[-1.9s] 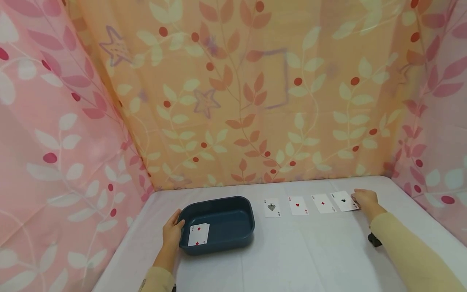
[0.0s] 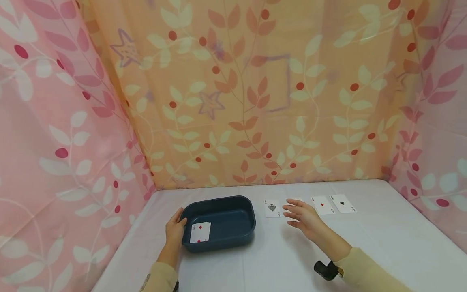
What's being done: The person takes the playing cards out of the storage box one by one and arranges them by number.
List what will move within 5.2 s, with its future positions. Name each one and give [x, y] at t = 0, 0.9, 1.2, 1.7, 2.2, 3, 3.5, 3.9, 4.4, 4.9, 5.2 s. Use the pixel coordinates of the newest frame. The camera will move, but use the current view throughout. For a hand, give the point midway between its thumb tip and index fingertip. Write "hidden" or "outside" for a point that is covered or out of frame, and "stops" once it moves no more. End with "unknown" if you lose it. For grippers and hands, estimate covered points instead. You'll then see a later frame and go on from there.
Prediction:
two of diamonds playing card: [200, 233] [200, 233] [200, 233] [200, 233] [200, 233] [200, 232] [202, 219] [214, 218] [238, 216] [253, 219] [261, 220]
right hand: [286, 205] [257, 208] [247, 209] [231, 211] [205, 223] [204, 231] [206, 212] [220, 211] [243, 209] [259, 211] [268, 213]

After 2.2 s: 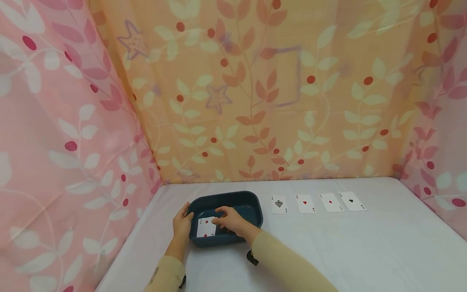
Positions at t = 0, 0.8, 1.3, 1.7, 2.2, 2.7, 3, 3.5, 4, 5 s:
two of diamonds playing card: [207, 228] [207, 226] [208, 213] [221, 213] [245, 211] [260, 214] [269, 216] [283, 222] [284, 229] [283, 229]
right hand: [212, 217] [210, 225] [212, 207] [226, 206] [250, 204] [266, 207] [275, 209] [290, 216] [292, 224] [291, 227]

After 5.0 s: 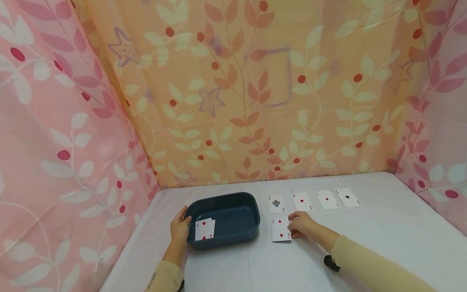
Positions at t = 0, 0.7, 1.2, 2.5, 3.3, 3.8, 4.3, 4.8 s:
two of hearts playing card: [204, 230] [204, 230] [204, 230] [204, 230] [204, 230] [206, 229] [205, 226] [214, 217]
right hand: [289, 226] [296, 227] [294, 226] [243, 207] [206, 226] [209, 231] [209, 221] [219, 210]

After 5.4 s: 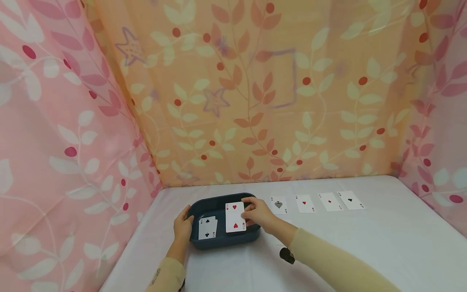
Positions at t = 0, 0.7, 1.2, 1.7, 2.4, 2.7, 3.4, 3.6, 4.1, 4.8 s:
two of hearts playing card: [235, 217] [253, 218] [262, 218] [275, 219] [294, 224] [301, 226] [314, 231] [315, 233] [316, 230] [314, 229]
right hand: [240, 209] [258, 210] [267, 210] [280, 213] [299, 217] [307, 219] [322, 225] [323, 225] [324, 226] [316, 219]

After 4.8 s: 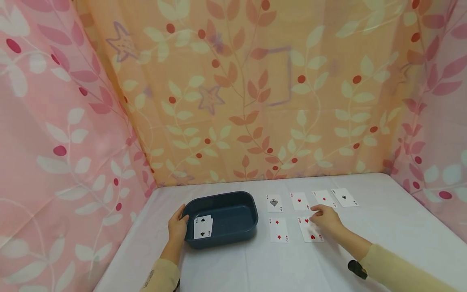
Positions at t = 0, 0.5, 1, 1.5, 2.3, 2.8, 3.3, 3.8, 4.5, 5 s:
two of clubs playing card: [202, 227] [202, 227] [202, 227] [202, 227] [203, 228] [207, 224] [221, 212] [240, 212] [261, 213] [277, 212]
right hand: [311, 216] [272, 205] [247, 208] [217, 214] [206, 228] [212, 223] [227, 205] [245, 203] [268, 204] [284, 204]

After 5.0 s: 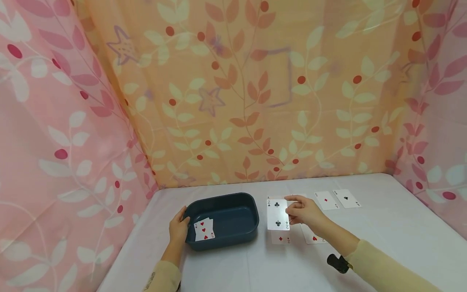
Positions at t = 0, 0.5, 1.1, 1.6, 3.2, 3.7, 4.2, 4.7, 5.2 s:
two of clubs playing card: [278, 214] [295, 214] [314, 215] [329, 221] hidden hidden [342, 227] stops
right hand: [285, 205] [303, 206] [323, 207] [338, 211] unknown

